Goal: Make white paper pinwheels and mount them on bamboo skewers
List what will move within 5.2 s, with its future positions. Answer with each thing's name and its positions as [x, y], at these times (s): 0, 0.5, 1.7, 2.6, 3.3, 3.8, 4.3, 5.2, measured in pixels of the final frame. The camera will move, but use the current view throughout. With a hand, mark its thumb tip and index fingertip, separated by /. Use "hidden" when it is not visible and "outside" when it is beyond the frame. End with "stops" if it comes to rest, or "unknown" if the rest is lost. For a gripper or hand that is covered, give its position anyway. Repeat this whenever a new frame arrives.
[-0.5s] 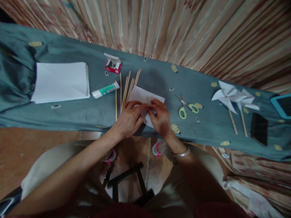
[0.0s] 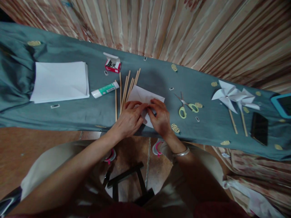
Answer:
white paper pinwheel without a stick: [146, 106] [146, 106] [146, 106] [146, 105] [144, 107] [143, 109] [146, 107] [158, 111]
left hand: [141, 116]/[148, 106] [142, 116]/[148, 105] [143, 112]/[147, 101] [132, 110]/[141, 99] [131, 113]/[141, 109] [129, 111]/[139, 104] [124, 105]/[134, 91] [145, 118]/[154, 116]
right hand: [148, 108]/[146, 107] [150, 118]/[145, 112] [149, 117]/[145, 108] [148, 114]/[142, 108] [159, 100]/[157, 96] [150, 104]/[152, 94] [162, 102]/[161, 98] [167, 125]/[162, 122]

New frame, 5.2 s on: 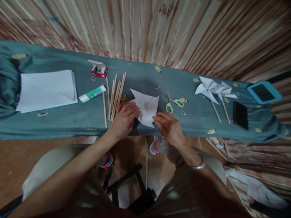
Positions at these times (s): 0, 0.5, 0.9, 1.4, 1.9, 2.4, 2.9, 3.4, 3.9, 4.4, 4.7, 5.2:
white paper pinwheel without a stick: [145, 110] [144, 109] [143, 107] [143, 107] [143, 107] [144, 107] [144, 107] [144, 106] [144, 107] [145, 107] [143, 107] [139, 113]
left hand: [133, 117]/[142, 114] [135, 116]/[144, 113] [130, 114]/[141, 105] [129, 114]/[140, 103] [137, 114]/[144, 102] [138, 117]/[147, 105] [139, 117]/[147, 104] [140, 117]/[147, 104] [140, 114]/[144, 102] [138, 110]/[141, 99] [136, 108]/[140, 97] [130, 107]/[133, 97]
right hand: [154, 121]/[150, 119] [150, 115]/[147, 115] [147, 111]/[145, 109] [147, 110]/[145, 109] [147, 110]/[145, 109] [147, 110]/[145, 109] [147, 110]/[145, 110] [148, 117]/[143, 114] [151, 118]/[143, 114] [158, 105]/[156, 97] [155, 102]/[152, 96] [156, 107]/[153, 105]

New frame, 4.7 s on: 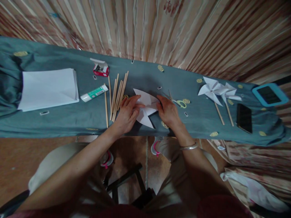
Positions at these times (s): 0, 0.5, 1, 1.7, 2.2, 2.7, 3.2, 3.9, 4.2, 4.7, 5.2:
white paper pinwheel without a stick: [145, 108] [141, 113] [141, 118] [145, 115] [144, 115] [144, 112] [142, 112] [140, 109] stops
left hand: [138, 108]/[143, 97] [132, 108]/[135, 97] [133, 116]/[133, 99] [132, 114]/[130, 101] [137, 128]/[132, 113] [134, 110]/[133, 97] [137, 122]/[143, 116] [134, 123]/[140, 116] [133, 123]/[140, 116] [134, 122]/[142, 110] [135, 122]/[143, 109]
right hand: [158, 103]/[155, 96] [159, 108]/[156, 105] [160, 118]/[160, 117] [173, 117]/[169, 112] [162, 117]/[159, 111] [158, 126]/[154, 123] [153, 119]/[150, 120] [144, 113]/[143, 112] stops

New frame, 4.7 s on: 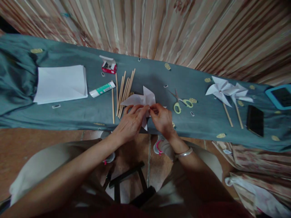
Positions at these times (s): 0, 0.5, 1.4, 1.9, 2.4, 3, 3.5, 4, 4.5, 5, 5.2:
left hand: [140, 119]/[148, 108] [140, 119]/[149, 106] [141, 117]/[149, 105] [143, 116]/[150, 103] [141, 115]/[149, 103] [137, 110]/[146, 97] [130, 104]/[137, 87] [127, 106]/[133, 88] [125, 110]/[130, 103] [126, 116]/[126, 110] [126, 114]/[128, 110]
right hand: [150, 110]/[148, 109] [150, 109]/[148, 109] [150, 109]/[148, 109] [151, 113]/[147, 113] [151, 113]/[146, 106] [149, 113]/[145, 106] [150, 113]/[144, 106] [146, 114]/[144, 107] [165, 104]/[159, 97] [163, 101]/[160, 96] [161, 99]/[157, 94]

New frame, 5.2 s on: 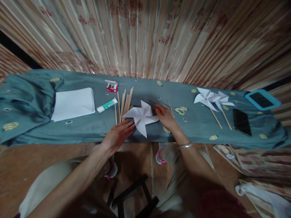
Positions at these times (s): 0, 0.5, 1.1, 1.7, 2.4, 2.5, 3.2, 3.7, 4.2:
white paper pinwheel without a stick: [143, 117] [143, 117] [142, 116] [136, 115] [128, 132] [121, 128] [39, 99] [36, 97] [37, 97]
left hand: [129, 124]/[130, 120] [138, 119]/[138, 116] [144, 118]/[142, 111] [139, 113]/[134, 106] [135, 131]/[134, 125] [129, 127]/[128, 122] [55, 99]/[49, 92] [55, 98]/[49, 93] [57, 98]/[53, 94]
right hand: [157, 109]/[154, 106] [155, 108]/[151, 105] [157, 103]/[153, 100] [165, 99]/[164, 96] [145, 105]/[143, 103] [142, 107]/[140, 105] [111, 92]/[110, 93] [113, 91]/[114, 92] [112, 89]/[113, 91]

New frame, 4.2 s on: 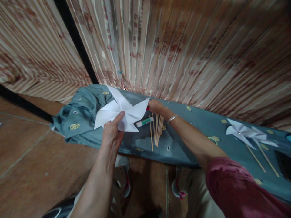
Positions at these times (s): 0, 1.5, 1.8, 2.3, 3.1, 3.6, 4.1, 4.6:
white paper pinwheel without a stick: [124, 112] [167, 125] [174, 127] [176, 126] [175, 127] stops
small metal thumbtack: hidden [200, 127] [187, 131] [181, 130] [175, 129] stops
left hand: [125, 112]/[122, 108] [170, 126]/[164, 123] [178, 128]/[172, 123] [176, 128]/[170, 123] [177, 128]/[171, 125] [174, 129]/[171, 126] [174, 130]/[171, 128] [173, 130]/[171, 128]
right hand: [149, 107]/[148, 108] [204, 130]/[202, 126] [187, 134]/[188, 131] [183, 132]/[181, 131] [178, 132]/[178, 131] stops

